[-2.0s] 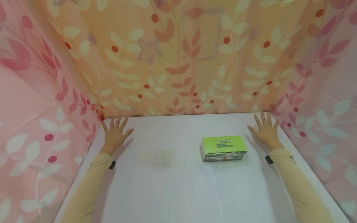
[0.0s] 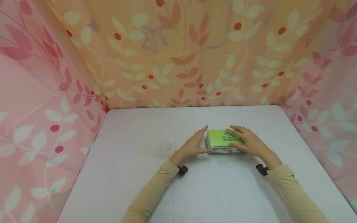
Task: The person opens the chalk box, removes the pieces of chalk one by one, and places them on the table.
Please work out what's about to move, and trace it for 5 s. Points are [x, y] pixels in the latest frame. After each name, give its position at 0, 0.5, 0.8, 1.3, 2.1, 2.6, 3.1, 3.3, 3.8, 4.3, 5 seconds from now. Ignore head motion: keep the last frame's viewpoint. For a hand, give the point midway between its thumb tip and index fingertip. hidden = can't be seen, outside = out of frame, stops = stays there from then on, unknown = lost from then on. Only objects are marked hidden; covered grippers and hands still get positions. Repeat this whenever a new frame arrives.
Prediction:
left hand: [210, 139] [213, 141] [213, 142] [212, 141] [212, 141] [212, 137] [218, 135] [217, 135] [213, 136] [205, 137] [203, 141]
right hand: [228, 138] [228, 141] [229, 139] [231, 128] [230, 113] [246, 104] [247, 131] [243, 137] [246, 135] [262, 131] [264, 136]

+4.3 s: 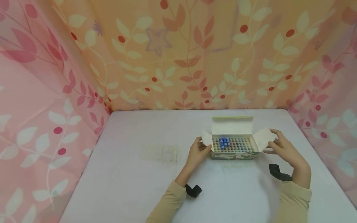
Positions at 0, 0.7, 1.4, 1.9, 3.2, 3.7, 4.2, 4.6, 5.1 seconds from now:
blue chalk stick: hidden hidden hidden hidden hidden hidden [228, 137] [227, 137] [220, 132]
left hand: [209, 142] [207, 146] [202, 132] [225, 142] [228, 140] [229, 139] [229, 135] [227, 131] [221, 128]
right hand: [268, 137] [271, 142] [237, 130] [233, 133] stops

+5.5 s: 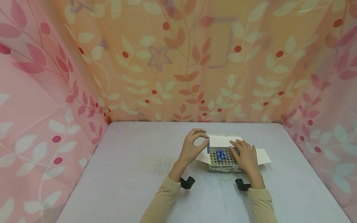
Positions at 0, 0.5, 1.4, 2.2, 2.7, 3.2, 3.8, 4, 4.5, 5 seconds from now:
blue chalk stick: [208, 146] [190, 147] [180, 162] [179, 164] stops
left hand: [208, 141] [189, 140] [179, 154] [177, 156] [177, 156] [178, 154] [190, 146] [196, 146] [211, 152] [224, 155]

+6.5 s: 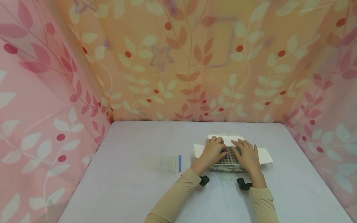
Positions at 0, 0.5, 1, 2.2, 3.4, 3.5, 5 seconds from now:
blue chalk stick: hidden hidden [227, 150] [208, 143] [177, 158] [176, 161] [176, 163]
left hand: [228, 154] [229, 149] [228, 147] [207, 138] [177, 150] [176, 153] [174, 155]

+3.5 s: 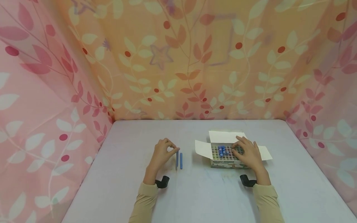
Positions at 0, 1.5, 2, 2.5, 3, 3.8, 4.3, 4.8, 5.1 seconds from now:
left hand: [177, 151] [176, 153] [178, 148] [192, 143] [219, 149] [228, 154] stops

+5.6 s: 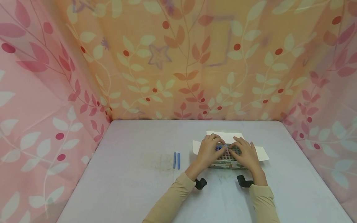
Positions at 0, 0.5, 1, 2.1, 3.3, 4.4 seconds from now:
blue chalk stick: [225, 151] [218, 146] [199, 146] [171, 155] [170, 160] [171, 160]
left hand: [226, 147] [216, 143] [197, 142] [169, 149] [170, 152] [170, 153]

